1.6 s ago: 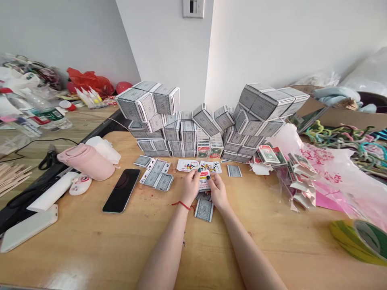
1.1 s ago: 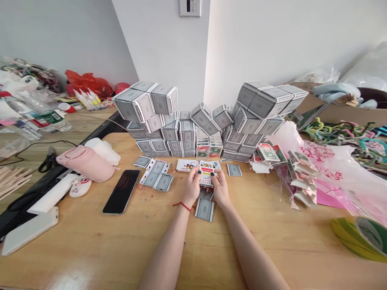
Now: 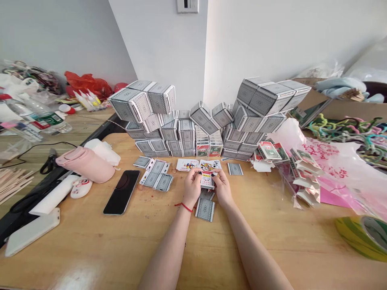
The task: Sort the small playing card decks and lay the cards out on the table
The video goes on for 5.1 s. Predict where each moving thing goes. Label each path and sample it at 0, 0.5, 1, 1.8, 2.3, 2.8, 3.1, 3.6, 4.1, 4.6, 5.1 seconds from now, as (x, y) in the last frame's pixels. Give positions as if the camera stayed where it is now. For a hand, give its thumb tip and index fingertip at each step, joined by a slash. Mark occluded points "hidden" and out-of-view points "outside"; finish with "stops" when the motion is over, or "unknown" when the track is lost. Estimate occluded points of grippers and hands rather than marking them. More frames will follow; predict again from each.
right hand: (212, 177)/(212, 173) (212, 176)/(213, 175) (210, 178)/(212, 178) (210, 175)/(213, 181) (206, 177)/(208, 182) (206, 178)/(203, 183) (205, 178)/(205, 186) (205, 178)/(201, 182) (209, 175)/(206, 176) (212, 176)/(210, 175) (213, 176)/(210, 179)

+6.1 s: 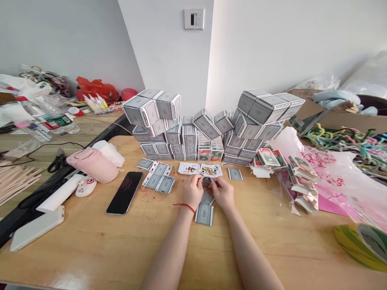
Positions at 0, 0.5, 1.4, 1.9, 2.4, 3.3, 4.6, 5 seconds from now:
folded playing card: (207, 182) (209, 182) (208, 179) (209, 177) (208, 178) (209, 177) (212, 189) (203, 182)
left hand: (201, 180)/(204, 180) (203, 179)/(204, 178) (206, 178)/(205, 175) (204, 179)/(204, 174) (201, 178)/(203, 169) (201, 176)/(201, 173) (206, 186)/(212, 180) (195, 177)/(195, 172)
right hand: (213, 181)/(210, 184) (215, 179)/(214, 181) (213, 178)/(214, 177) (212, 179)/(210, 176) (212, 178)/(209, 176) (217, 176)/(214, 172) (217, 176)/(217, 169) (210, 180)/(210, 171)

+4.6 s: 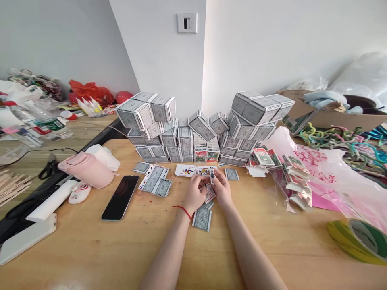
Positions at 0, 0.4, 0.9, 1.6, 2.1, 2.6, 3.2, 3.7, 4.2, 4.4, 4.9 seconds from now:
folded playing card: (209, 190) (200, 184) (202, 178) (205, 178) (204, 178) (206, 179) (203, 179) (204, 178) stops
left hand: (203, 188)/(208, 181) (192, 179)/(192, 174) (202, 182)/(199, 168) (206, 183)/(204, 172) (205, 185)/(201, 168) (204, 188)/(205, 170) stops
right hand: (214, 178)/(214, 170) (206, 182)/(207, 172) (208, 179)/(209, 171) (207, 179)/(210, 170) (211, 177)/(210, 171) (211, 177)/(208, 172) (207, 178)/(207, 171) (204, 181)/(207, 171) (205, 181)/(205, 174) stops

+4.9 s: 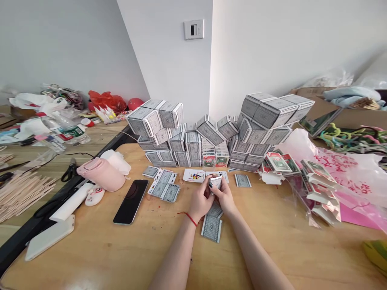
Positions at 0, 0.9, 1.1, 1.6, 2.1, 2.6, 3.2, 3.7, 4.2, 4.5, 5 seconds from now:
folded playing card: (215, 184) (214, 184) (214, 185) (211, 185) (212, 185) (209, 189) (208, 186) (213, 184) stops
left hand: (213, 192)/(212, 177) (207, 196)/(208, 178) (204, 185)/(208, 178) (204, 185)/(205, 178) (206, 186)/(208, 176) (204, 190)/(210, 182) (208, 193)/(209, 178) (213, 194)/(211, 176) (215, 194)/(211, 177) (214, 194)/(211, 177) (216, 196)/(211, 181)
right hand: (212, 186)/(213, 178) (209, 187)/(213, 179) (208, 188)/(212, 178) (205, 191)/(210, 178) (208, 191)/(211, 176) (205, 197)/(207, 181) (217, 184)/(216, 174) (217, 187)/(216, 174) stops

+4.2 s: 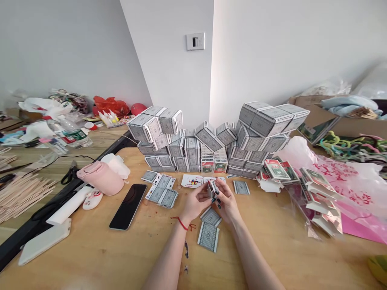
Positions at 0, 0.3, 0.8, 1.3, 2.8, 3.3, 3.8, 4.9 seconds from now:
folded playing card: (213, 190) (213, 190) (212, 192) (210, 191) (211, 193) (213, 194) (210, 192) (211, 198)
left hand: (213, 201)/(209, 183) (212, 201)/(209, 183) (214, 203)/(209, 187) (211, 200)/(208, 185) (211, 202)/(211, 186) (210, 202)/(213, 187) (206, 199)/(209, 185) (207, 193)/(208, 195)
right hand: (217, 192)/(218, 180) (217, 193)/(217, 181) (217, 195)/(216, 181) (215, 191)/(215, 186) (217, 191)/(215, 195) (220, 190)/(219, 197) (214, 195)/(214, 189) (214, 192)/(212, 202)

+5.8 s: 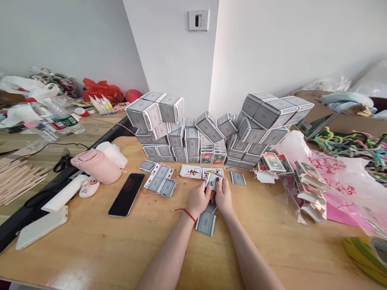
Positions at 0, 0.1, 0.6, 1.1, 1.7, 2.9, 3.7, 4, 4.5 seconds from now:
folded playing card: (213, 182) (213, 182) (208, 188) (213, 183) (212, 185) (212, 173) (210, 178) (212, 179) (216, 180)
folded playing card: hidden hidden hidden (199, 178) (195, 179) (193, 171) (201, 169) (201, 176) (208, 178)
left hand: (210, 186)/(210, 191) (210, 186)/(209, 192) (206, 181)/(204, 190) (198, 178)/(201, 190) (195, 177)/(199, 183) (193, 179)/(195, 172) (200, 182)/(203, 177) (202, 183)/(206, 180) (209, 187)/(214, 186)
right hand: (218, 180)/(215, 177) (217, 180)/(215, 178) (213, 182)/(210, 188) (220, 179)/(218, 187) (215, 185)/(212, 188) (224, 183)/(218, 176) (221, 182)/(218, 181) (220, 183)/(217, 183) (223, 184)/(218, 178)

